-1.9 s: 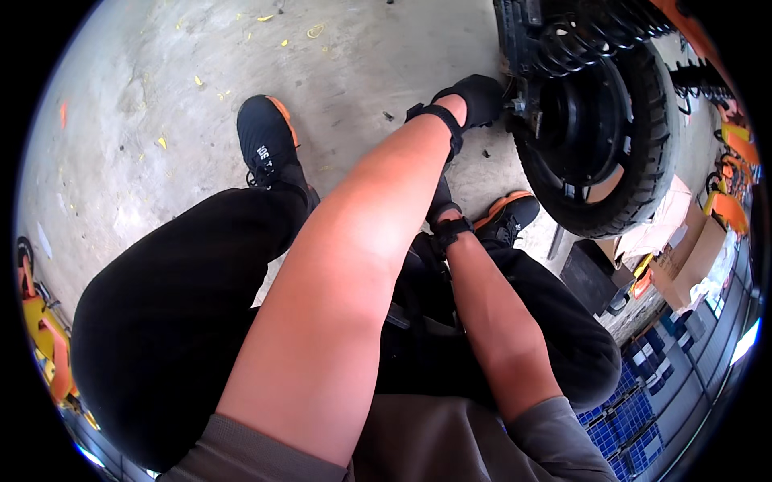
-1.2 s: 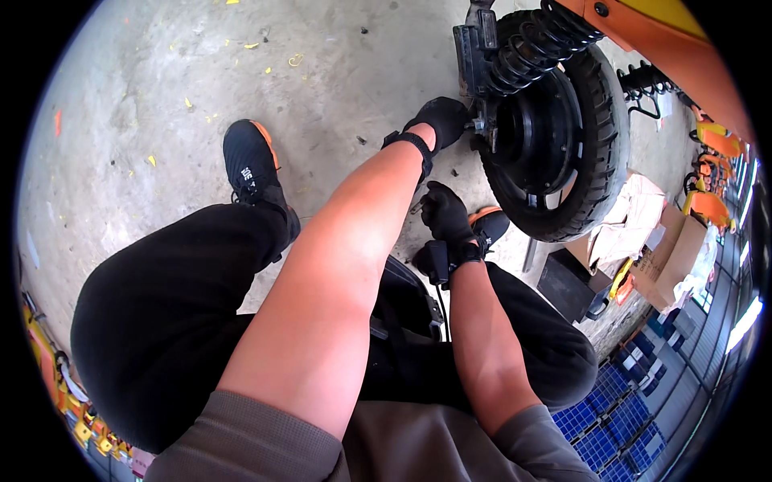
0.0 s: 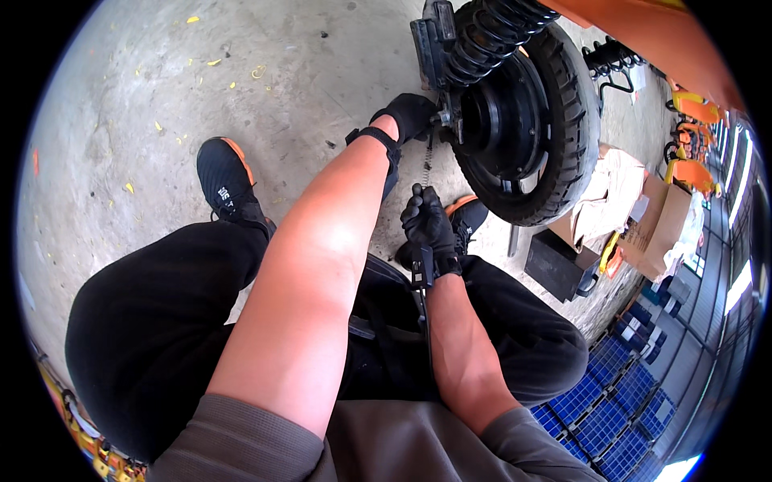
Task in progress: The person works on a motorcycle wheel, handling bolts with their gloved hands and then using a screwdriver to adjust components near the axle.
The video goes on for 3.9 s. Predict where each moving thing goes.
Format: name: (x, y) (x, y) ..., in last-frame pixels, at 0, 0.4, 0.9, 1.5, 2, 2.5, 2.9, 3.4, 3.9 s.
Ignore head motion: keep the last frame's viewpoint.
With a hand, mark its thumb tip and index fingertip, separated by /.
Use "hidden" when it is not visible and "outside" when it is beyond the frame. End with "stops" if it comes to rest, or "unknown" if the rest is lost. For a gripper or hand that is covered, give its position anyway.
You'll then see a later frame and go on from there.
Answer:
small metal coil spring: (427, 169) (423, 159) (420, 149) (421, 151) (423, 150) hidden hidden hidden hidden
left hand: (429, 117)/(431, 123) (434, 113)/(438, 118) (435, 117)/(438, 118) (435, 113)/(437, 114) (446, 100)/(444, 101) (445, 99)/(442, 102) (436, 122)/(446, 112) (434, 129)/(433, 120) (432, 135)/(424, 131)
right hand: (431, 191)/(427, 191) (425, 181)/(423, 178) (424, 166)/(417, 162) (421, 169)/(415, 161) (421, 165)/(415, 160) (434, 153)/(430, 149) (440, 146)/(434, 145) (420, 159)/(423, 146) (429, 150)/(425, 147)

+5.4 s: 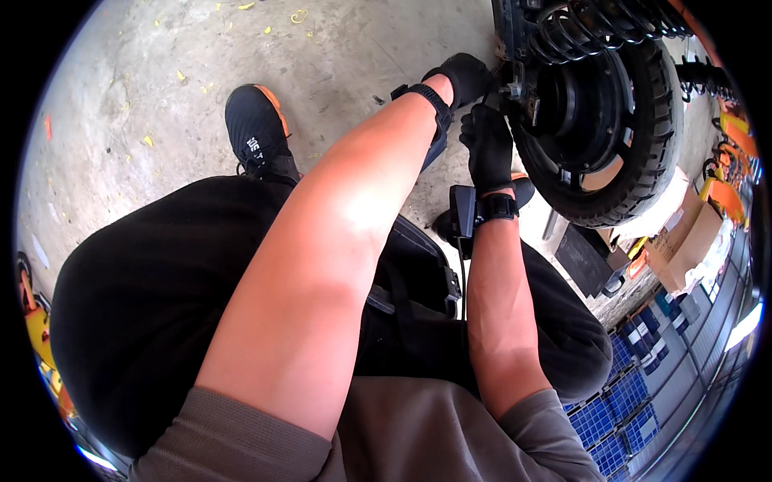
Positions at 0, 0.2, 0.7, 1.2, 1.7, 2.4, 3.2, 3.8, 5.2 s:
thin threaded brake rod: (485, 98) (479, 97) (478, 93) hidden hidden hidden hidden (454, 84) (454, 89)
left hand: (492, 83)/(485, 86) (491, 77)/(482, 87) (494, 70)/(479, 75) (486, 78)/(489, 75) (483, 82)/(487, 72) (493, 83)/(492, 71) (493, 64)/(492, 63) (491, 66)/(481, 70) (488, 66)/(489, 69)
right hand: (481, 113)/(473, 110) (477, 110)/(469, 110) (476, 111)/(471, 108) (482, 102)/(470, 101) (480, 112)/(471, 109) (499, 108)/(495, 97) (492, 119)/(491, 104) (467, 159)/(464, 156) (354, 183)/(355, 186)

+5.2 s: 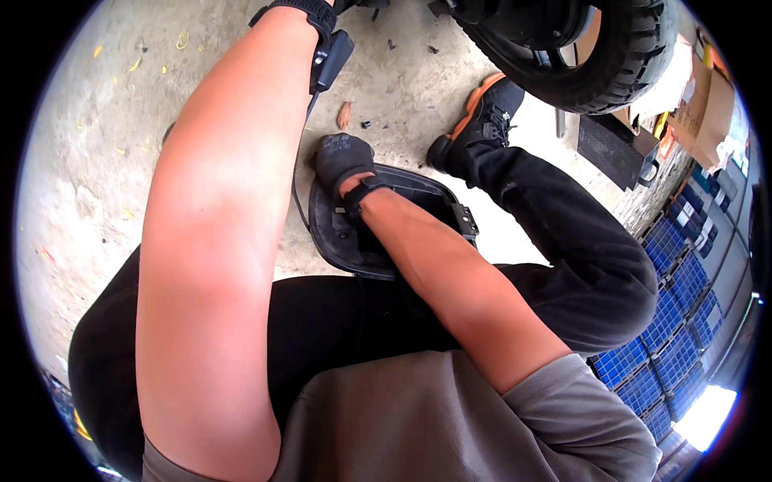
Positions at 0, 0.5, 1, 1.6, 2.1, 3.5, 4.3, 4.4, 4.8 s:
thin threaded brake rod: (375, 14) (379, 21) hidden hidden hidden outside stops
left hand: outside outside (404, 1)/outside (411, 3)/outside (410, 7)/outside (431, 24)/(436, 27) (435, 24)/(428, 29) (436, 22)/(436, 31) (440, 15)/(439, 25)
right hand: (324, 153)/(328, 154) (341, 118)/(349, 115) (472, 36)/(463, 34) (449, 26)/(443, 25) (433, 30)/(430, 20) (422, 47)/(424, 36) (434, 46)/(436, 36) (438, 46)/(442, 38) (440, 42)/(447, 34)

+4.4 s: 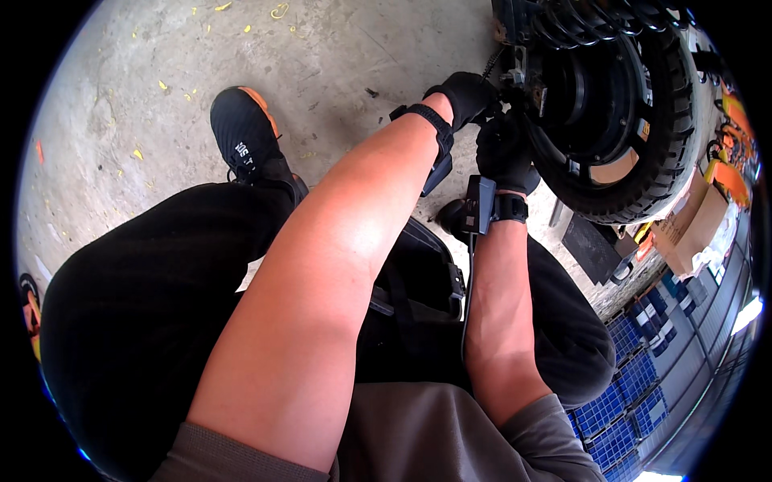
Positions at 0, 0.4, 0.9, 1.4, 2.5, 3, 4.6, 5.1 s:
small metal coil spring: (491, 63) (491, 63) (496, 62) (491, 62) (496, 60) (507, 66) hidden hidden
thin threaded brake rod: (497, 53) (497, 53) (502, 54) (496, 53) (501, 51) (512, 57) hidden hidden
left hand: (494, 102)/(490, 110) (499, 97)/(493, 104) (503, 97)/(496, 103) (499, 96)/(495, 105) (502, 100)/(495, 104) (490, 107)/(497, 104) (468, 91)/(482, 79) (469, 95)/(483, 73)
right hand: (490, 125)/(495, 119) (493, 122)/(501, 117) (505, 115)/(507, 102) (504, 112)/(500, 106) (502, 109)/(502, 102) (505, 106)/(503, 100) (487, 89)/(479, 81) (483, 93)/(478, 82)

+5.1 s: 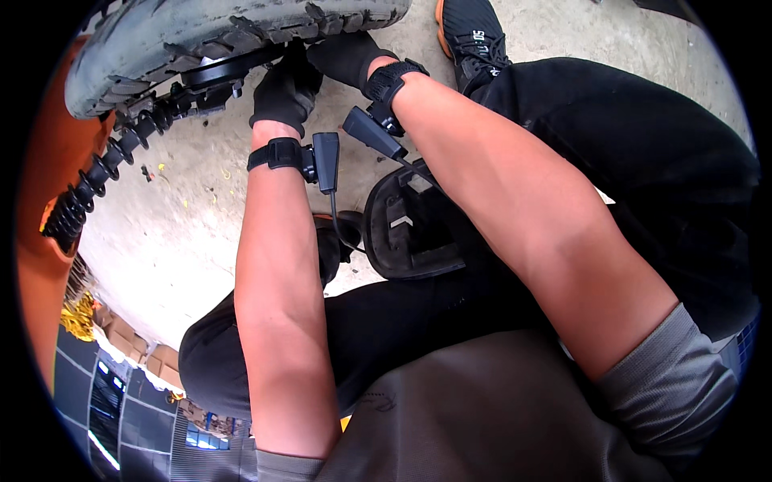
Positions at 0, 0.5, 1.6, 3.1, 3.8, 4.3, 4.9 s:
left hand: (313, 63)/(301, 39) (314, 63)/(302, 39) (311, 66)/(305, 55) (313, 66)/(309, 58) (310, 66)/(309, 63) (315, 65)/(311, 62) (314, 63)/(310, 55)
right hand: (310, 51)/(310, 45) (309, 44)/(308, 39) (307, 36)/(307, 25) (302, 37)/(310, 14) (302, 41)/(306, 21) (304, 44)/(306, 23) (303, 46)/(304, 29)

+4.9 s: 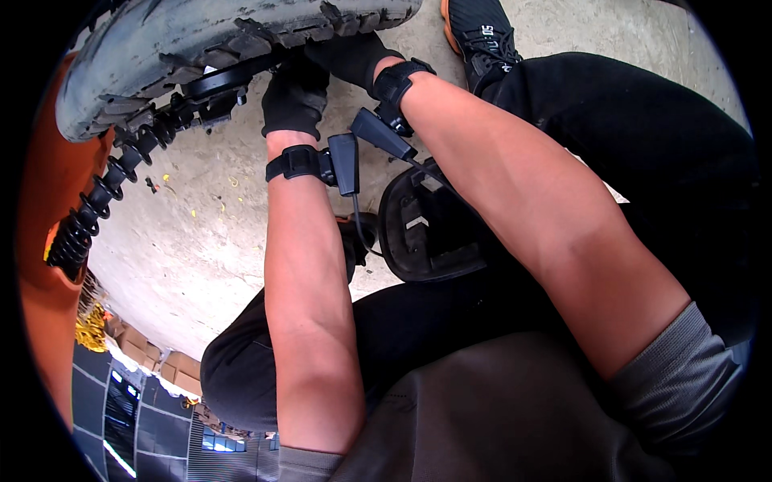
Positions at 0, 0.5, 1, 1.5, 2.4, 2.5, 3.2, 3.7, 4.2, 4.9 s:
left hand: (319, 65)/(314, 57) (314, 67)/(302, 50) (312, 74)/(306, 60) (311, 69)/(305, 51) (306, 68)/(298, 57) (305, 69)/(296, 57) (306, 74)/(303, 52) (314, 68)/(310, 46) stops
right hand: (307, 47)/(306, 29) (310, 54)/(322, 49) (312, 52)/(319, 47) (317, 53)/(323, 45) (305, 62)/(312, 59) (303, 60)/(310, 59) (307, 56)/(312, 58) (310, 48)/(316, 42) stops

